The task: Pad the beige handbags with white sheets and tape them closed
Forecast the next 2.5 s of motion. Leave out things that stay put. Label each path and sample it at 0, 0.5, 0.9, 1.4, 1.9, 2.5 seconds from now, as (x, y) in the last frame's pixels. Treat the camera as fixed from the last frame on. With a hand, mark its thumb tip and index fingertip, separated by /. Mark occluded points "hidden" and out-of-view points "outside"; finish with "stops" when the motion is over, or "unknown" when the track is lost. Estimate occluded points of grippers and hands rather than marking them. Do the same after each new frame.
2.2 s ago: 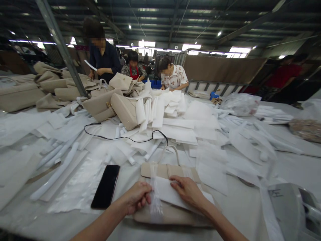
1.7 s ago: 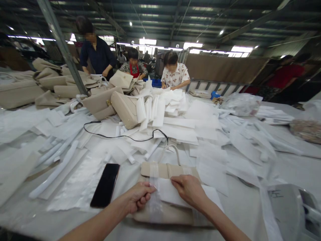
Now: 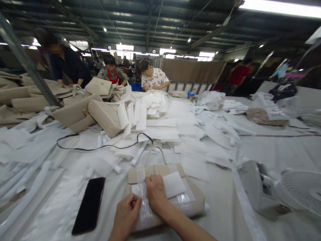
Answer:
left hand: (140, 198)/(139, 206) (170, 187)/(169, 175) (166, 174)/(164, 183) (174, 181)/(170, 185) (175, 183)/(176, 184) (173, 189)/(175, 178)
right hand: (151, 184)/(146, 184) (190, 183)/(185, 181) (181, 184)/(185, 192) (185, 183)/(187, 192) (188, 185)/(187, 190) (184, 188)/(187, 194)

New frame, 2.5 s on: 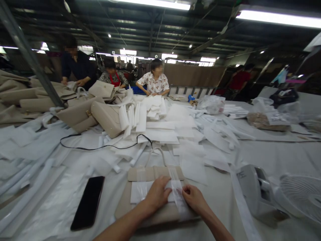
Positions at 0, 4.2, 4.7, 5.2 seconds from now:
beige handbag with gold clasp: (107, 118) (99, 87) (153, 84) (171, 216)
left hand: (169, 189)/(171, 179) (92, 86)/(78, 82) (114, 119)/(97, 85) (133, 216)/(137, 200)

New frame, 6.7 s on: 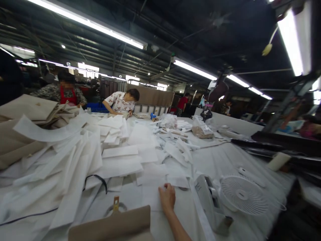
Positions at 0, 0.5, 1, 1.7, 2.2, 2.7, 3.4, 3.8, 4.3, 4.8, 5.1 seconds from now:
thin white foam sheet: (153, 187) (156, 191) outside outside outside outside outside outside outside outside outside
right hand: (163, 182)/(165, 181) (165, 197)/(160, 185) outside outside outside outside (148, 223)/(147, 202) outside outside outside outside

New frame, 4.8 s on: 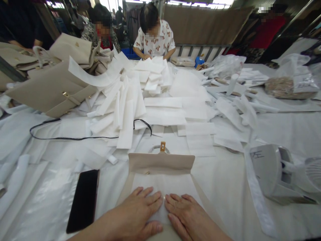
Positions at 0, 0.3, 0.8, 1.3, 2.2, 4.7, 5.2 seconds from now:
thin white foam sheet: (162, 195) (162, 194) (162, 199) (158, 197) (160, 205) hidden hidden
white foam roll: (15, 184) (15, 184) (15, 184) (15, 184) (15, 184) (15, 184) (17, 178)
left hand: (160, 228)/(166, 197) (162, 227)/(165, 198) (166, 226)/(162, 206) (163, 223)/(161, 206) (158, 206)/(158, 208) (127, 186)/(132, 172) (4, 198)/(9, 185)
right hand: (170, 215)/(159, 206) (168, 214)/(163, 211) (167, 203)/(164, 207) (160, 200)/(159, 204) (165, 198)/(165, 196) unknown

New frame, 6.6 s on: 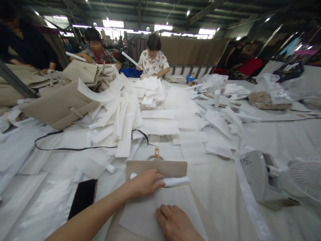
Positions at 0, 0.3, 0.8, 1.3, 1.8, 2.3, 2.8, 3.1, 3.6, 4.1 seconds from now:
beige handbag with gold clasp: (158, 206) (158, 206) (158, 206) (153, 208) (150, 217) (155, 221) (155, 220) (154, 220) (158, 221) (159, 222)
white foam roll: (160, 181) (159, 181) (157, 180) (153, 180) hidden hidden hidden hidden hidden hidden
left hand: (163, 183)/(163, 184) (158, 190)/(162, 182) (154, 189)/(155, 181) (152, 189)/(155, 180) (145, 197)/(153, 193) (161, 234)/(161, 217) (158, 225)/(156, 227) (160, 216)/(154, 216) (156, 207)/(154, 214) (153, 210)/(153, 218)
right hand: (165, 219)/(158, 217) (171, 205)/(160, 200) (166, 188)/(159, 181) (159, 160)/(159, 148) (161, 195)/(154, 196) (162, 203)/(155, 201) (162, 197)/(156, 197) (161, 200)/(155, 200) (162, 200)/(156, 200) (162, 204)/(157, 202)

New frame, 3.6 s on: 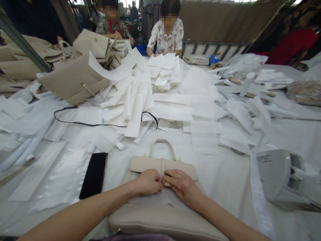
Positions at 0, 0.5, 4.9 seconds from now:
left hand: (162, 186)/(159, 192) (159, 188)/(158, 194) (160, 196)/(158, 194)
right hand: (169, 181)/(162, 181) (168, 185)/(162, 182) (199, 179)/(187, 184)

